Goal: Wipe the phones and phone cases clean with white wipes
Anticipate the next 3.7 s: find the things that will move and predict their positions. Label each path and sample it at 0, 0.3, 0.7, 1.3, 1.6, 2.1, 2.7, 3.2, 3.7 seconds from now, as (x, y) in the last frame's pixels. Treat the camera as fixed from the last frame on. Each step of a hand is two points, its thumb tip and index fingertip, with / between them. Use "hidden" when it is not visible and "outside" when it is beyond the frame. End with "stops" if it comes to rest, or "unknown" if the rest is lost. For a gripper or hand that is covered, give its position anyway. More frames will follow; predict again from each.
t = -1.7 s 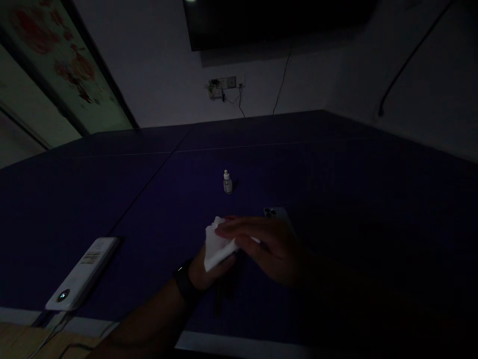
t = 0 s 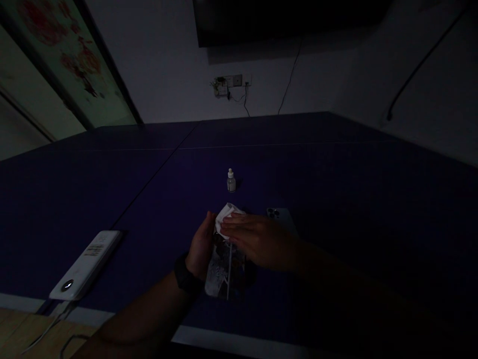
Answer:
white wipe: (228, 219) (224, 214) (224, 215) (212, 247) (211, 249) (225, 223) (222, 239) (209, 248) (223, 238)
patterned phone case: (226, 261) (230, 259) (231, 261) (220, 240) (220, 239) (217, 246) (209, 237) (210, 229) (208, 235)
left hand: (216, 210)/(236, 213) (206, 208)/(237, 209) (201, 210)/(235, 213) (191, 206)/(218, 205) (191, 207)/(216, 206) (190, 207)/(214, 205) (184, 204)/(206, 202) stops
right hand: (230, 236)/(217, 232) (228, 229)/(214, 218) (224, 237)/(210, 228) (216, 273)/(201, 263) (220, 271)/(206, 266) (228, 246)/(214, 241) (228, 261)/(213, 258) (218, 274)/(203, 265) (230, 265)/(212, 264)

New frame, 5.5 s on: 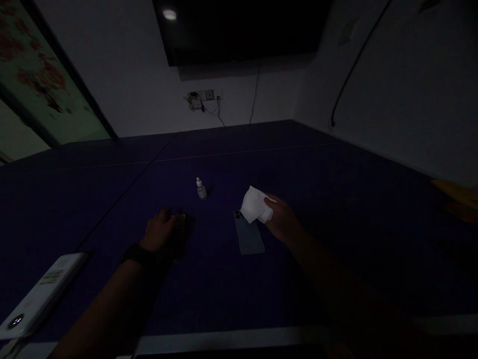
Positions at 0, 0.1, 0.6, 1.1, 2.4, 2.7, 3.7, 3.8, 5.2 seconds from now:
white wipe: (256, 205) (255, 206) (264, 200) (271, 197) (228, 233) (229, 233) (227, 231) (231, 229) (232, 220)
blue smartphone: (249, 233) (249, 233) (252, 229) (245, 216) hidden (241, 263) (240, 262) (239, 261) (234, 253)
left hand: (178, 216)/(176, 211) (188, 221)/(186, 216) (267, 229)/(244, 223) (256, 221)/(238, 205) unknown
right hand: (257, 209)/(258, 200) (257, 211)/(258, 200) (271, 213)/(267, 197) (274, 202)/(273, 192) (239, 243)/(222, 242) (240, 245)/(222, 245) (239, 242)/(220, 240) (240, 240)/(221, 239) (242, 235)/(227, 230)

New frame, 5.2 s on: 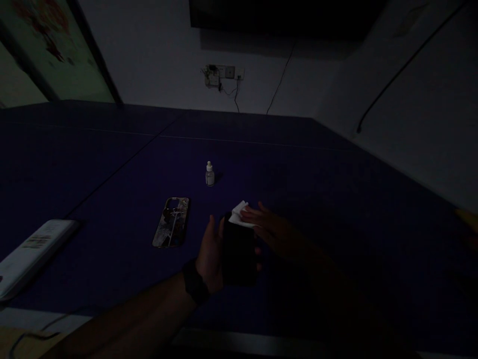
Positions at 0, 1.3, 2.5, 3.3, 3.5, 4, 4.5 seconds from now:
white wipe: (241, 214) (236, 226) (238, 215) (234, 217) (241, 223) (241, 214) (233, 218)

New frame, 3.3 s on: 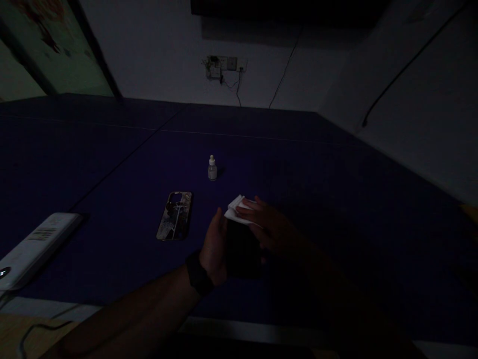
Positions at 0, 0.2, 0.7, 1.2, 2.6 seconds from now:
white wipe: (238, 210) (245, 216) (245, 207) (237, 212) (241, 211)

